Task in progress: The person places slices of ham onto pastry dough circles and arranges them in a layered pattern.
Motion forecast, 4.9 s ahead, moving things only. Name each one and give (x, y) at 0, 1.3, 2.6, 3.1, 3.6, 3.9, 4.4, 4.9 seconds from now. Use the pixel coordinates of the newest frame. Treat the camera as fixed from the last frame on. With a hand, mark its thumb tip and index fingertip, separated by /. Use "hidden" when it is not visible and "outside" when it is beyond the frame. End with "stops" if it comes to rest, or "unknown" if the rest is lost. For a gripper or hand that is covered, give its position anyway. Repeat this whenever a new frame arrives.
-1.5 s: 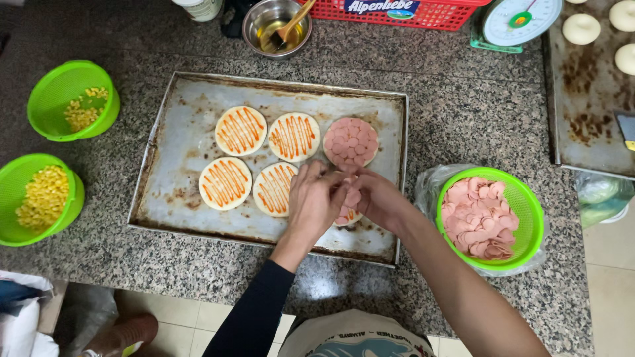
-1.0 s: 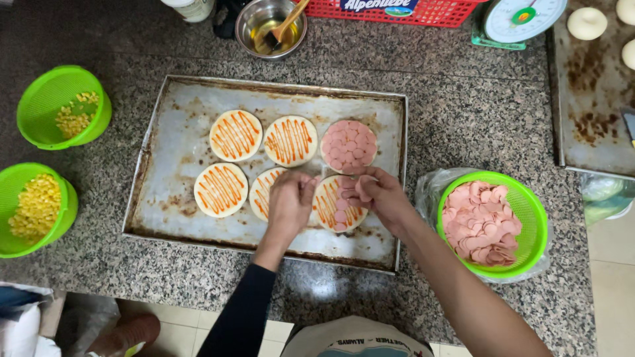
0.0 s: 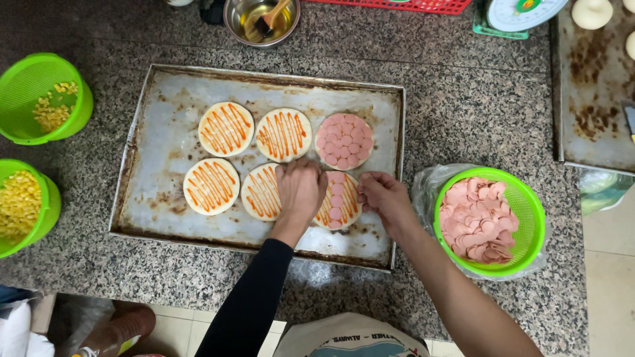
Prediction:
small stack of pink ham slices: (363, 189) (350, 190) (341, 195) (336, 200) (329, 208) (335, 203) stops
left hand: (325, 174)/(317, 172) (313, 185)/(305, 190) (306, 196)/(303, 199) (308, 195)/(300, 200) (319, 209)/(317, 198) (305, 203)/(304, 207) (309, 206)/(302, 213) (308, 207)/(300, 211)
right hand: (365, 177)/(361, 179) (355, 182)/(347, 186) (341, 194)/(338, 192) (344, 194)/(336, 192) (333, 194)/(325, 197) (335, 197)/(334, 194) stops

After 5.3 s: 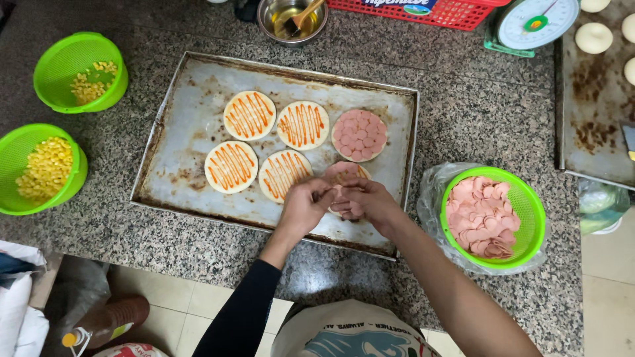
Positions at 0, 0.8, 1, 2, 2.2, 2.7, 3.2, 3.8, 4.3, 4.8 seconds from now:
small stack of pink ham slices: (339, 195) (325, 194) (325, 195) hidden hidden hidden hidden hidden hidden hidden
small stack of pink ham slices: hidden hidden hidden hidden hidden hidden hidden hidden (505, 205) (403, 216)
left hand: (336, 191)/(332, 190) (331, 198)/(323, 202) (332, 196)/(323, 199) (400, 198)/(393, 193) (436, 201)/(431, 194) (453, 229)/(460, 219) (457, 230)/(464, 215) (466, 211)/(462, 204) (485, 201)/(481, 193) (404, 216)/(401, 215)
right hand: (345, 191)/(341, 185) (372, 183)/(362, 175) (371, 179)/(359, 173) (409, 194)/(399, 188) (474, 206)/(468, 199) (486, 221)/(484, 210) (487, 215)/(485, 216) (502, 215)/(493, 201) (506, 205)/(501, 200) (400, 207)/(399, 211)

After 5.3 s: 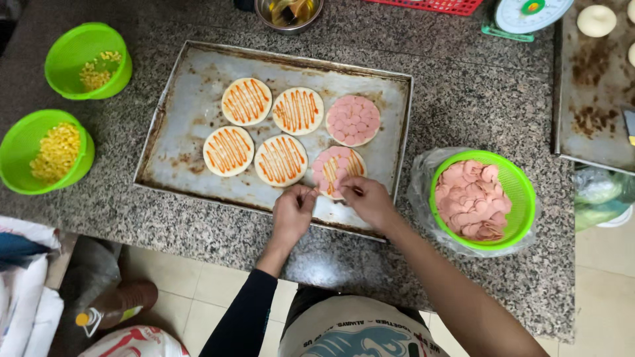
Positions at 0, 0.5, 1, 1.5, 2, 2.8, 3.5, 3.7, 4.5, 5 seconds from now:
small stack of pink ham slices: (343, 190) (335, 194) (350, 184) (364, 175) (353, 158) (350, 157) (350, 170) (353, 171) (372, 166) (360, 165)
left hand: (315, 192)/(311, 198) (326, 192)/(324, 193) (321, 186)/(315, 191) (326, 184)/(317, 188) (350, 168)/(339, 168) (346, 161)/(341, 158) (330, 160)/(332, 155) (337, 167)/(341, 155) (332, 156)/(327, 156) (329, 154)/(325, 153)
right hand: (340, 189)/(340, 189) (334, 193)/(348, 195) (345, 179)/(355, 183) (363, 166)/(354, 158) (359, 147)/(350, 135) (357, 145)/(351, 131) (350, 153)/(340, 161) (352, 154)/(346, 156) (377, 156)/(372, 161) (365, 159)/(357, 165)

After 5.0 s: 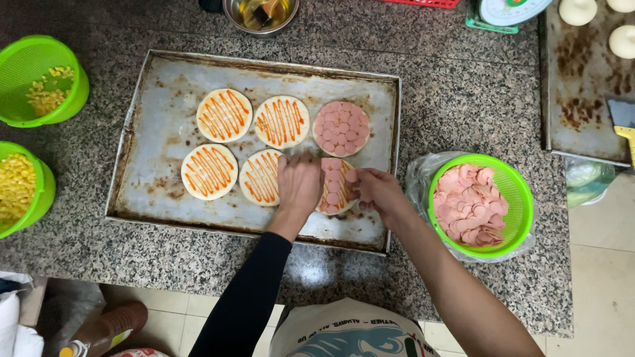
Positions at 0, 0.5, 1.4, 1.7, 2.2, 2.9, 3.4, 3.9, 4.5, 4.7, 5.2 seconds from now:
small stack of pink ham slices: (353, 178) (352, 188) (355, 189) (348, 192) (347, 186) (354, 189) (339, 187) (348, 189) (344, 184) (337, 187) (343, 186)
left hand: (320, 169)/(316, 168) (318, 176)/(317, 180) (324, 178)/(316, 179) (335, 188)/(339, 178) (328, 189)/(330, 189) (321, 195)/(316, 196) (322, 186)/(315, 190) (304, 175)/(304, 182) (319, 177)/(318, 174) (327, 185)/(331, 173) (301, 177)/(295, 182)
right hand: (358, 172)/(350, 177) (355, 184)/(344, 176) (354, 181)/(347, 183) (354, 177)/(341, 184) (350, 176)/(345, 178) (354, 180)/(351, 180) (344, 191)/(336, 183) (350, 188)/(341, 175) (352, 175)/(341, 179) (343, 182)/(336, 184) (345, 184)/(342, 178)

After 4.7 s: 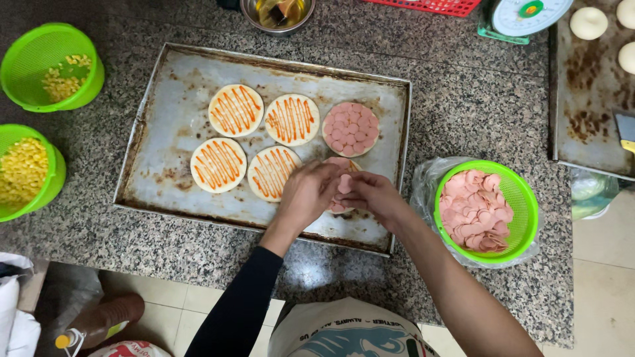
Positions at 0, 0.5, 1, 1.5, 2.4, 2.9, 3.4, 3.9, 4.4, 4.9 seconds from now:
small stack of pink ham slices: (344, 184) (349, 184) (352, 179) (361, 181) hidden hidden hidden hidden hidden hidden
small stack of pink ham slices: hidden hidden hidden hidden hidden hidden hidden hidden (490, 207) (479, 196)
left hand: (335, 181)/(339, 169) (309, 172)/(303, 178) (320, 183)/(313, 188) (359, 180)/(355, 177) (357, 156)/(353, 148) (355, 149)/(351, 145) (429, 202)/(433, 186) (457, 237)/(456, 224) (456, 241)/(455, 224) (470, 225)/(472, 213)
right hand: (350, 180)/(343, 182) (351, 183)/(349, 177) (358, 178)/(353, 175) (367, 176)/(358, 179) (390, 168)/(378, 173) (412, 165)/(400, 167) (496, 205)/(494, 193) (489, 218)/(483, 207) (488, 209)/(487, 194) (487, 190)/(473, 180)

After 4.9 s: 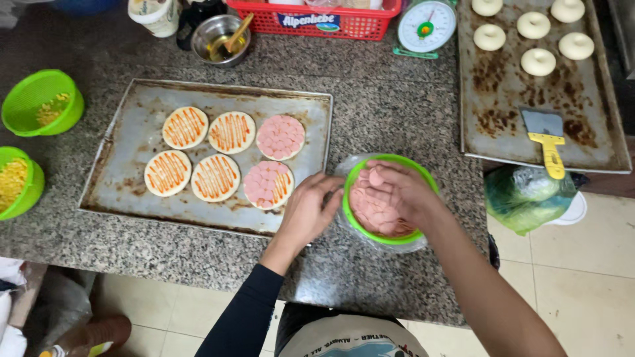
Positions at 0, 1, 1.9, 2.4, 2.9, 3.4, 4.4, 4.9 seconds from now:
small stack of pink ham slices: (377, 178) (294, 180) (302, 159) (299, 159) (295, 170) (294, 164) (300, 172) (296, 170)
left hand: (340, 192)/(343, 182) (274, 168)/(275, 162) (264, 132)/(264, 130) (252, 144)/(250, 145) (261, 161)/(260, 161) (261, 157)/(264, 151) (259, 152)/(262, 153) (283, 167)/(281, 168)
right hand: (381, 172)/(372, 166) (295, 168)/(286, 166) (303, 154)/(298, 151) (300, 154)/(297, 151) (297, 163)/(296, 166) (301, 152)/(289, 156) (307, 162)/(299, 163) (298, 171)/(297, 171)

